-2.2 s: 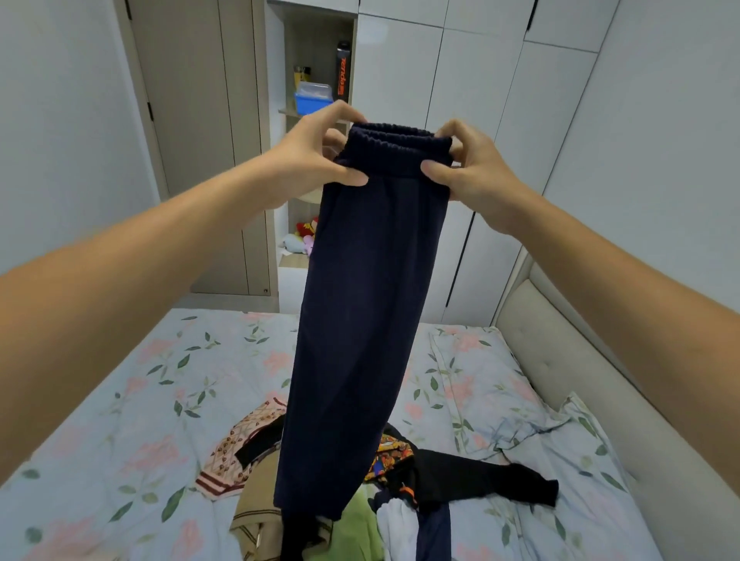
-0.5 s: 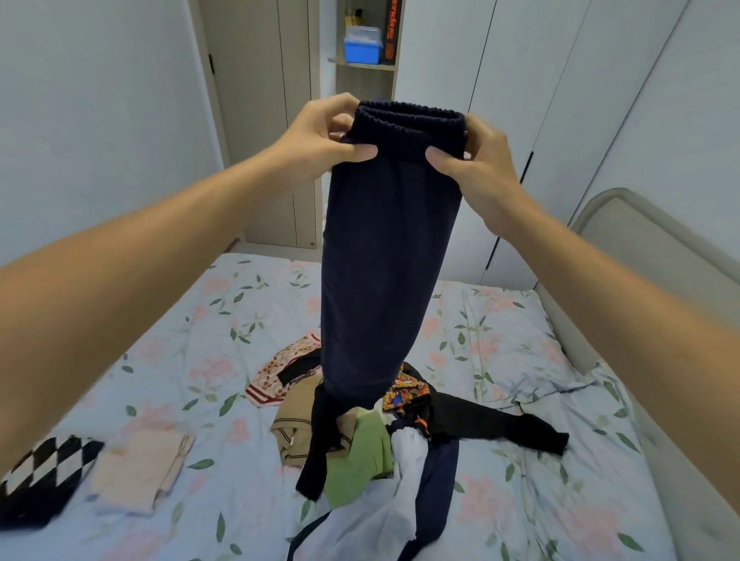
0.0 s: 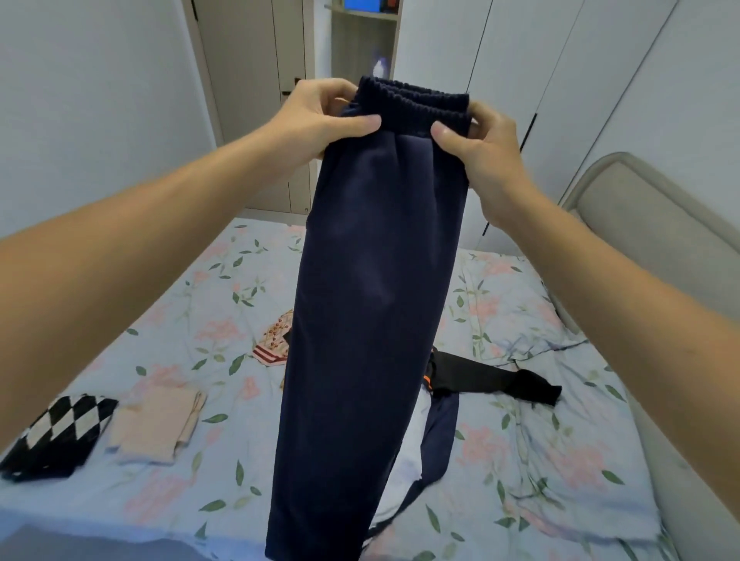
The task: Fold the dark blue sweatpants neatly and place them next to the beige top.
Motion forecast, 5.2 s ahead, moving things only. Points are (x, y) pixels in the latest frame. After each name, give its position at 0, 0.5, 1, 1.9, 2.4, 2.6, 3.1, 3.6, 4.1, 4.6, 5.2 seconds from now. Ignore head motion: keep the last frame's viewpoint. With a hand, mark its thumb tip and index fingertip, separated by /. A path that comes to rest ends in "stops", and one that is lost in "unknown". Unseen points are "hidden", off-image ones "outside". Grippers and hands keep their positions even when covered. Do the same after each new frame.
dark blue sweatpants: (364, 318) (367, 360) (360, 375) (356, 411) (356, 425) (356, 429) (354, 439) (353, 434) (351, 410) (362, 383) (361, 357)
left hand: (380, 119)/(372, 108) (361, 271)/(360, 262) (351, 294)/(348, 282) (325, 489)/(321, 483) (320, 525)/(316, 520) (323, 532)/(318, 533) (322, 558)/(312, 524) outside/(319, 530) (330, 454)/(329, 453) (346, 374)/(348, 367) (352, 346)/(352, 333)
right hand: (435, 125)/(439, 110) (391, 268)/(393, 259) (382, 293)/(386, 281) (368, 485)/(381, 466) (378, 505)/(389, 501) (368, 517)/(386, 511) (367, 560)/(381, 518) (379, 560)/(368, 536) (373, 457)/(374, 459) (384, 378)/(383, 373) (371, 347)/(374, 333)

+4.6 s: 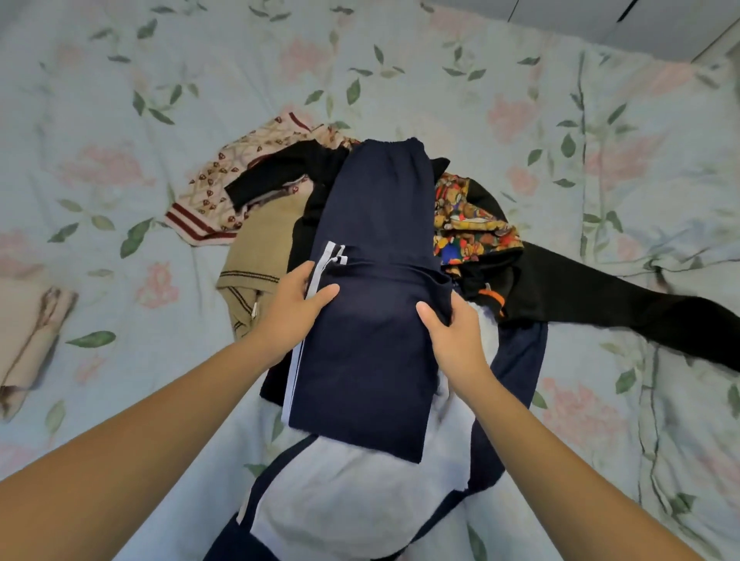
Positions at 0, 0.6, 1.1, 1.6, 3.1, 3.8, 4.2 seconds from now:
dark blue sweatpants: (372, 307) (376, 250) (377, 246) (372, 321) (376, 302) (374, 305) (161, 332)
left hand: (336, 285)/(341, 270) (355, 218)/(358, 187) (308, 330)/(349, 302) (277, 448)/(321, 407) (334, 335)/(321, 335) (321, 293)/(314, 272) (37, 337)/(36, 301)
right hand: (422, 301)/(421, 286) (399, 223)/(409, 192) (416, 349)/(401, 309) (438, 456)/(400, 418) (411, 300)/(454, 274) (402, 282)/(411, 263) (146, 301)/(181, 271)

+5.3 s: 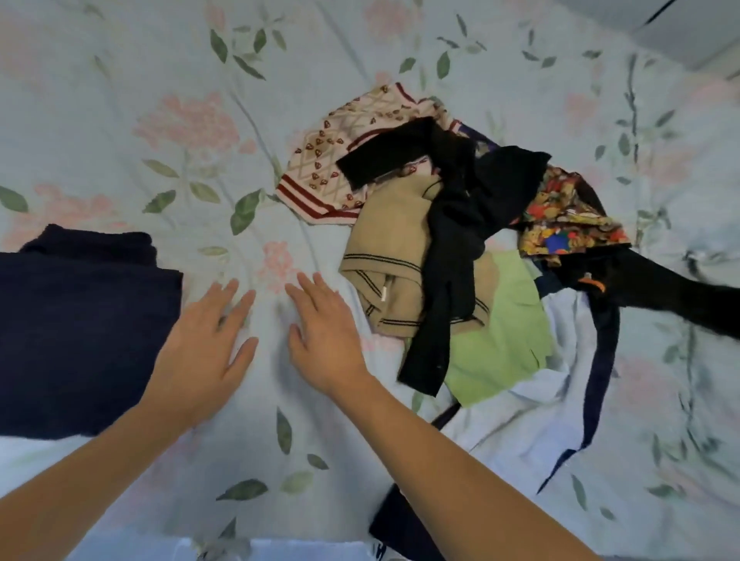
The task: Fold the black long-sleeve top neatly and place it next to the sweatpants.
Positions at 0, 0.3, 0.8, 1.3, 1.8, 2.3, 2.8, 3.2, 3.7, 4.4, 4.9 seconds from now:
black long-sleeve top: (465, 208) (465, 208) (477, 205) (401, 260) (422, 265) (437, 258) (427, 267) (465, 261) outside hidden hidden
left hand: (253, 336)/(247, 296) (431, 300)/(421, 270) (468, 219)/(471, 217) (367, 275)/(351, 268) (335, 258)/(338, 280) (404, 287)/(391, 254) (330, 283)/(329, 275) (449, 303)/(451, 296) outside unknown
right hand: (298, 325)/(294, 287) (473, 316)/(475, 282) (492, 216)/(504, 184) (431, 238)/(436, 221) (499, 214)/(521, 226) (539, 240)/(549, 227) (557, 267)/(554, 274) (583, 228)/(588, 240) outside unknown

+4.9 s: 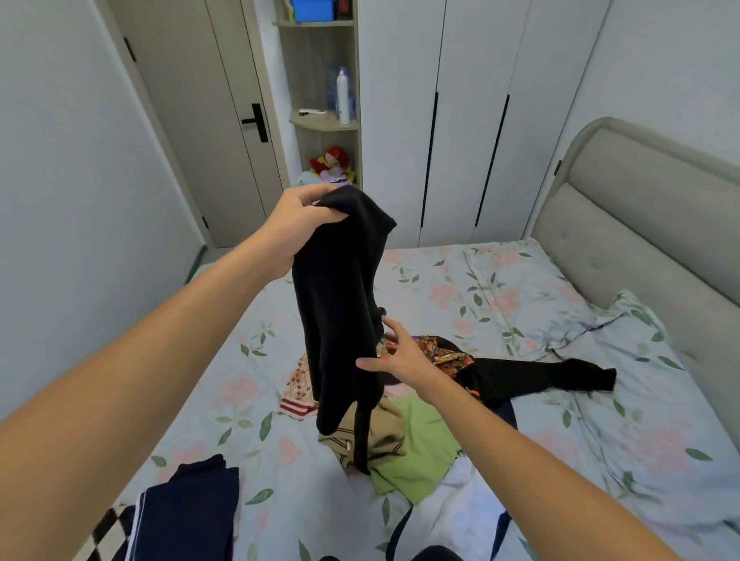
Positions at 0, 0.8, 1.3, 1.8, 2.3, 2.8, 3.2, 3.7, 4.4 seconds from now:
black long-sleeve top: (341, 307) (288, 296) (294, 262) (332, 308) (381, 461) (397, 536) (379, 445) (381, 447) (388, 437)
left hand: (344, 216)/(356, 201) (211, 160)/(221, 150) (188, 169)/(185, 159) (186, 205)/(198, 211) (202, 336)/(209, 352) (276, 413)/(284, 422) (313, 382)/(317, 384) (373, 371)/(367, 357) (392, 359)/(392, 360)
right hand: (356, 363)/(378, 320) (369, 286)/(370, 287) (409, 174)/(402, 179) (444, 211)/(436, 210) (491, 345)/(479, 348) (476, 404)/(468, 409) (410, 376)/(411, 383) (395, 369)/(398, 368) (431, 384)/(434, 388)

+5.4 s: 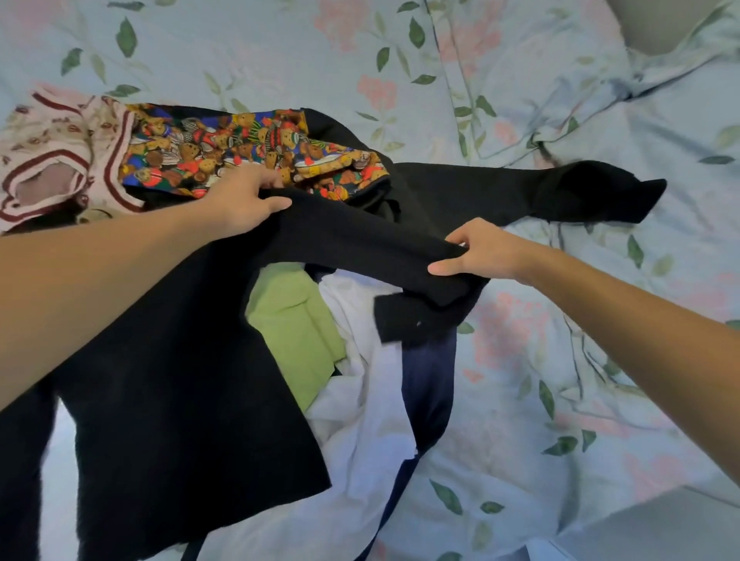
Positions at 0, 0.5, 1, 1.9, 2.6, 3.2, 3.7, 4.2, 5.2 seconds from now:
black long-sleeve top: (185, 364) (201, 368) (236, 402) (198, 349) (157, 400) (97, 404) (80, 396) (15, 403) (60, 426)
left hand: (289, 199)/(278, 206) (299, 205)/(292, 202) (440, 260)/(438, 241) (444, 324)/(449, 281) (44, 387)/(2, 350) outside outside outside outside
right hand: (429, 271)/(442, 272) (532, 286)/(518, 293) (553, 299)/(535, 301) (471, 312)/(477, 278) (49, 339)/(18, 300) outside outside outside (6, 398)/outside

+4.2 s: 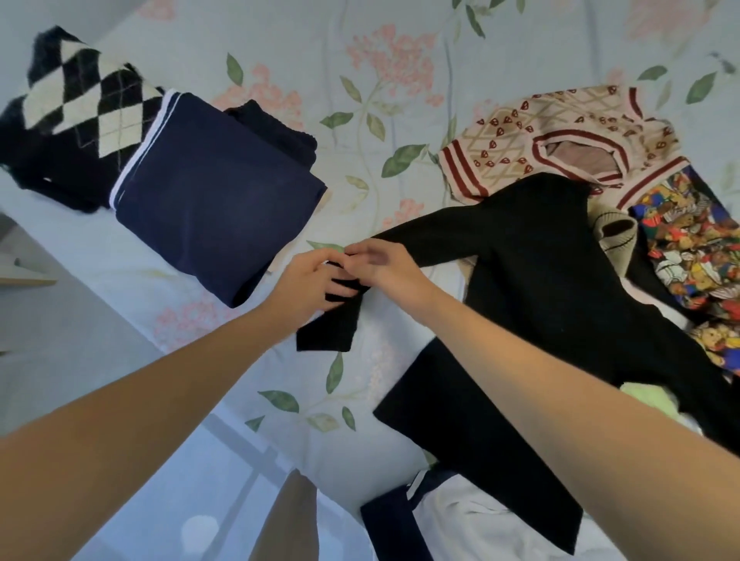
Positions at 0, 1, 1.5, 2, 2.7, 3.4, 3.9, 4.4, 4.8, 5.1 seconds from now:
black long-sleeve top: (532, 318) (530, 354) (572, 391) (626, 427) (622, 414) (592, 394) (586, 382) (631, 404) (597, 394) (611, 407)
left hand: (330, 275)/(352, 271) (435, 288)/(434, 281) (674, 341)/(652, 336) outside outside (726, 379)/(708, 361) (732, 347)/(733, 343) (620, 425)/(648, 373) (499, 476)/(497, 408) (521, 479)/(517, 440)
right hand: (346, 270)/(345, 256) (517, 302)/(516, 288) outside outside outside outside outside (693, 412)/(702, 379) (632, 419)/(651, 400) (625, 429)/(650, 414)

